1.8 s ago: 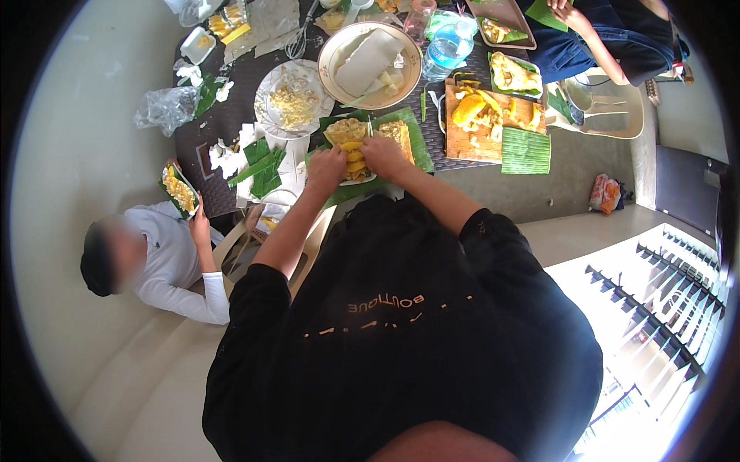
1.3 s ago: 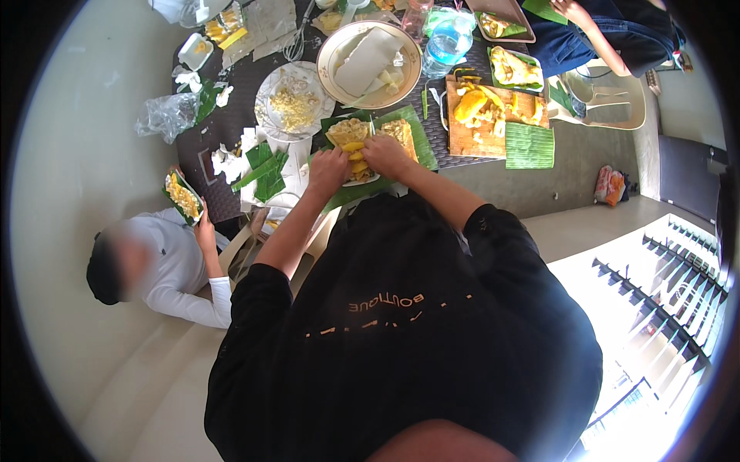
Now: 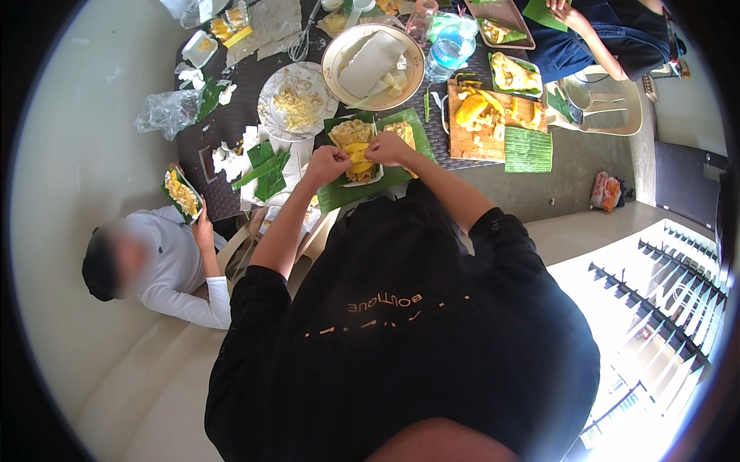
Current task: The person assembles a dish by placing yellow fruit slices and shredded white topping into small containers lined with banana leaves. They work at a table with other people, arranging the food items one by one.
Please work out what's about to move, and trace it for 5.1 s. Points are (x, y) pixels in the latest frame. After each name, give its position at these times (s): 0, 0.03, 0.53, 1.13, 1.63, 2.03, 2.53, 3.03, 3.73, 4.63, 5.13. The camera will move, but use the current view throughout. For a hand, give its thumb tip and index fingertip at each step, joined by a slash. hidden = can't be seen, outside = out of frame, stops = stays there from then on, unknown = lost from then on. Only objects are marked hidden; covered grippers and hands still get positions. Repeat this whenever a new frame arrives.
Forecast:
left hand: (350, 163)/(344, 162) (350, 163)/(344, 163) (353, 162)/(352, 165) (346, 161)/(343, 155) (349, 164)/(347, 157) (351, 171)/(353, 164) (355, 184)/(358, 177) (351, 173)/(349, 166) (349, 157)/(344, 155) stops
right hand: (366, 155)/(373, 155) (366, 155)/(374, 155) (369, 156)/(376, 162) (366, 156)/(366, 162) (371, 155)/(372, 158) (371, 162)/(374, 170) (365, 162)/(371, 171) (367, 155)/(371, 161) (368, 154)/(375, 153) (374, 152)/(378, 151) (378, 151)/(381, 149)

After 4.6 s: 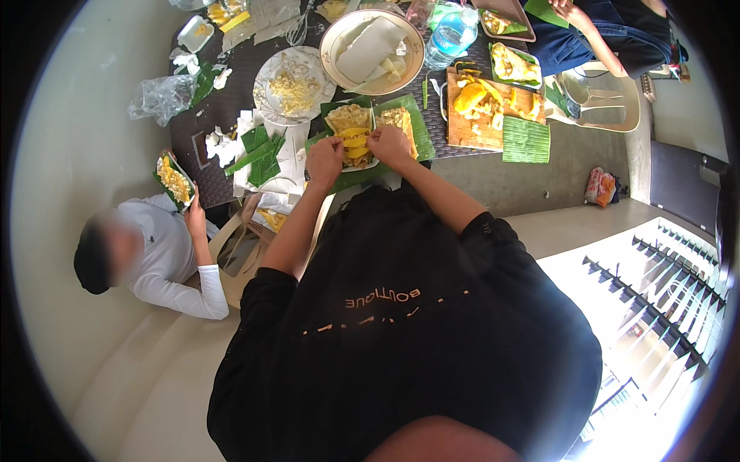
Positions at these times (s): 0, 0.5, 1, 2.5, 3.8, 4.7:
left hand: (342, 144)/(338, 141) (341, 146)/(336, 144) (346, 158)/(341, 150) (346, 159)/(330, 150) (335, 155)/(326, 145) (336, 138)/(333, 130)
right hand: (370, 138)/(374, 137) (375, 137)/(378, 135) (371, 152)/(369, 139) (370, 167)/(365, 151) (369, 161)/(367, 142) (352, 158)/(348, 150)

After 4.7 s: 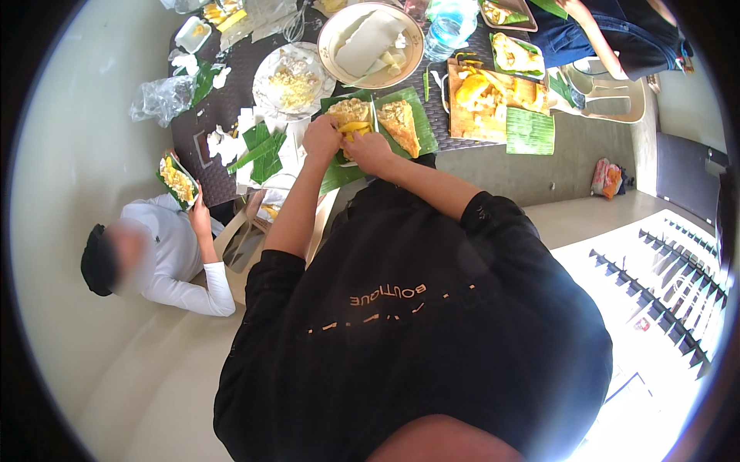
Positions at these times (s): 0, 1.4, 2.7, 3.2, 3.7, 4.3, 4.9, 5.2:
left hand: (337, 133)/(334, 125) (339, 137)/(328, 130) (335, 142)/(326, 136) (333, 142)/(328, 135) (332, 140)/(329, 138) (333, 149)/(328, 148) (337, 183)/(332, 185) (337, 191)/(332, 193)
right hand: (354, 152)/(350, 145) (370, 155)/(365, 142) (381, 156)/(384, 147) (383, 154)/(384, 146) (385, 151)/(386, 144) (388, 144)/(388, 137) (398, 148)/(394, 139) (393, 155)/(391, 145)

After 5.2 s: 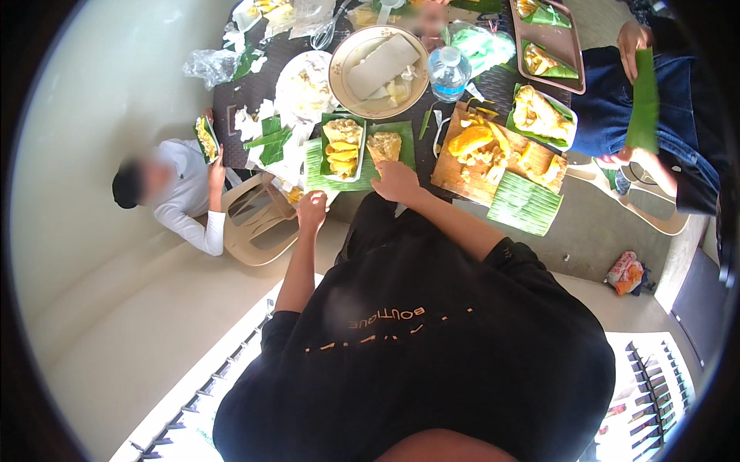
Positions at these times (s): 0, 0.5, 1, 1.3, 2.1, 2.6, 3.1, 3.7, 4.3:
left hand: (323, 192)/(322, 192) (328, 145)/(335, 153) (334, 158)/(341, 163) (337, 189)/(343, 189) (395, 210)/(399, 217) (396, 218)/(401, 219) (341, 194)/(347, 193) (331, 151)/(335, 151) (333, 148)/(337, 146)
right hand: (375, 180)/(380, 169) (363, 157)/(374, 158) (383, 163)/(393, 167) (386, 201)/(393, 201) (427, 218)/(427, 216) (424, 220)/(423, 218) (387, 189)/(392, 186) (391, 166)/(408, 160) (379, 165)/(399, 159)

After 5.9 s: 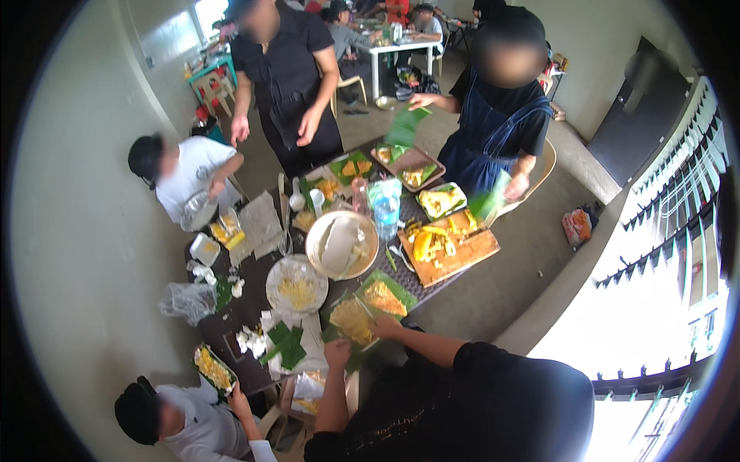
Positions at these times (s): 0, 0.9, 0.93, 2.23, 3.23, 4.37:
left hand: (347, 343)/(346, 343) (371, 310)/(366, 313) (378, 309)/(372, 311) (363, 353)/(357, 351) (350, 356)/(340, 340) (352, 358)/(343, 340)
right hand: (366, 326)/(372, 323) (420, 300)/(416, 296) (423, 301)/(419, 296) (396, 329)/(390, 320) (399, 339)/(387, 322) (405, 341)/(387, 324)

